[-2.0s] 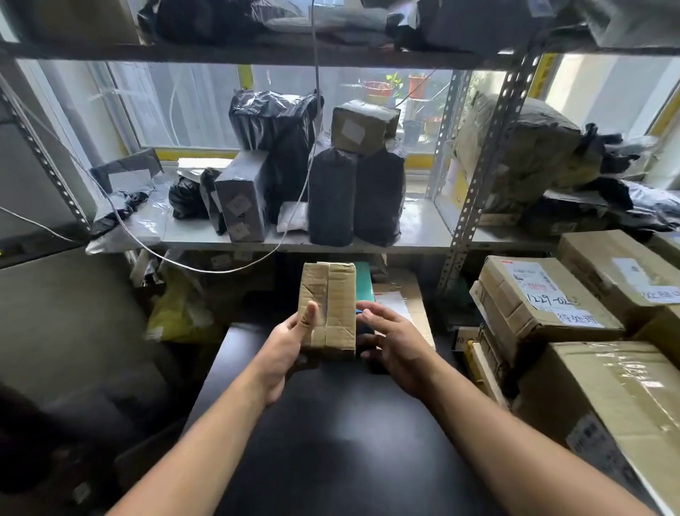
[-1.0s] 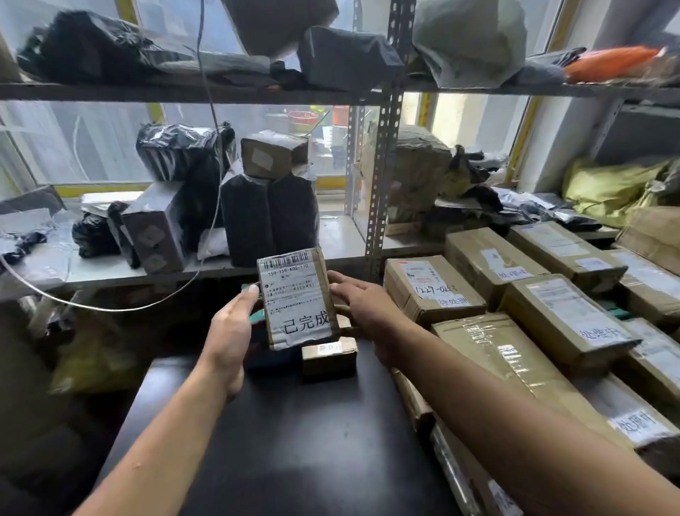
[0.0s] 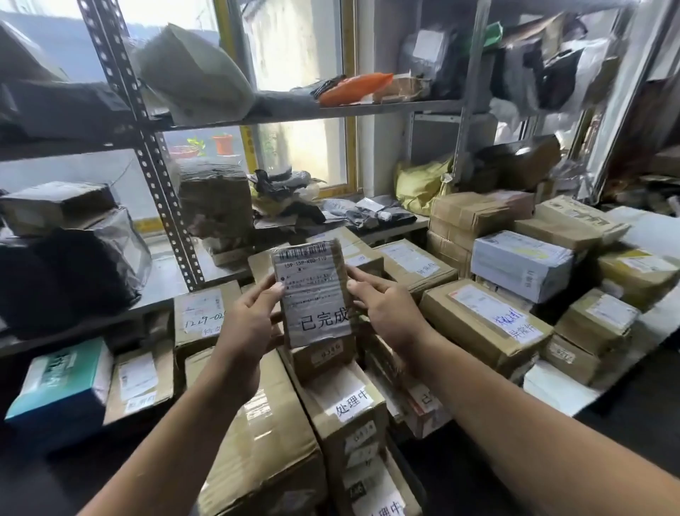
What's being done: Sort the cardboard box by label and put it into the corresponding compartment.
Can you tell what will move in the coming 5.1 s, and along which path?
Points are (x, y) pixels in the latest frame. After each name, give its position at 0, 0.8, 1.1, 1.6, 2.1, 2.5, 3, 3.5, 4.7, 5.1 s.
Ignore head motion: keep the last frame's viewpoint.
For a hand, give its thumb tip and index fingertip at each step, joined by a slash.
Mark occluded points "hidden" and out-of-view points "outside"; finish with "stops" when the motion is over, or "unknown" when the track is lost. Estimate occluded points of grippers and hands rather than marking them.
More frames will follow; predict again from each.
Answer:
small brown cardboard box labeled 已完成: (313, 293) (396, 271) (388, 284) stops
teal and blue box labeled 待处理: (62, 394) (62, 394) (62, 394) (62, 394) (62, 394) (62, 394) (62, 394) (62, 394) (75, 381) (71, 416)
left hand: (276, 281)/(290, 269) (384, 254)/(397, 260) (383, 262)/(394, 271) (387, 267)/(386, 270) (331, 263)/(319, 244) (211, 319)/(206, 305) outside outside (25, 403)/(27, 383) (4, 406)/(5, 423)
right hand: (353, 283)/(340, 268) (423, 248)/(411, 262) (412, 257)/(396, 264) (418, 264)/(408, 256) (385, 246)/(372, 234) (295, 275)/(284, 261) (30, 393)/(31, 375) (35, 365)/(38, 356) (49, 391)/(70, 371) (82, 394)/(70, 411)

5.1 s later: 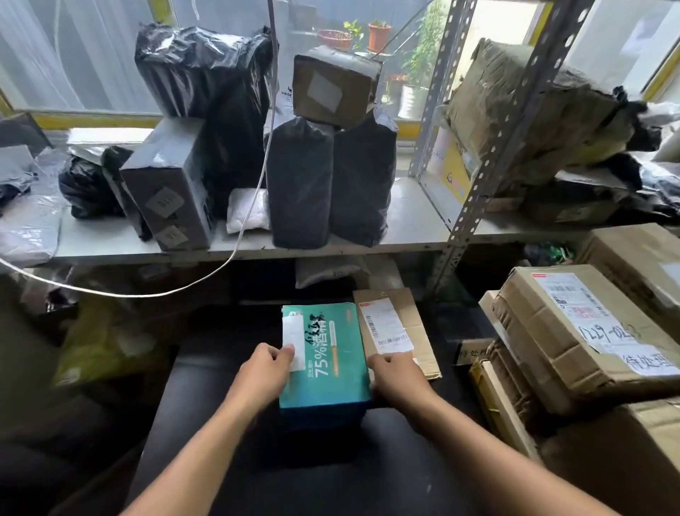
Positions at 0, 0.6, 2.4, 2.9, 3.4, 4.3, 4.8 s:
teal and blue box labeled 待处理: (323, 360) (325, 419) (378, 392) (356, 413) (486, 350) (657, 311) (655, 302)
left hand: (288, 341)/(284, 358) (303, 410)/(307, 406) unknown
right hand: (373, 360)/(364, 378) (363, 409)/(350, 437) (458, 440)/(468, 479) (449, 387)/(411, 399) outside/(580, 325) outside outside

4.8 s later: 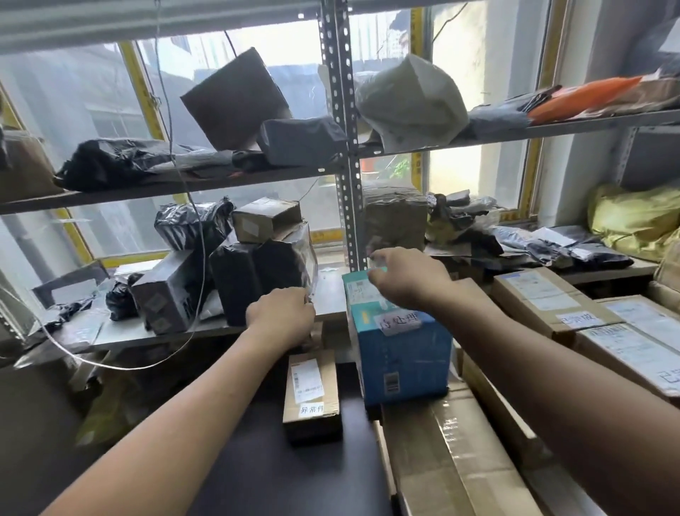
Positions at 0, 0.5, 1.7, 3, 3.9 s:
flat brown cardboard box labeled 异常件: (311, 394) (311, 394) (300, 381) (217, 335) (313, 281)
left hand: (306, 299)/(304, 294) (221, 315)/(222, 318) (284, 421)/(282, 396) (189, 343)/(191, 327) (259, 310)/(259, 278)
right hand: (370, 266)/(370, 257) (253, 297)/(259, 293) (313, 404)/(314, 402) (242, 333)/(245, 323) (408, 297)/(394, 253)

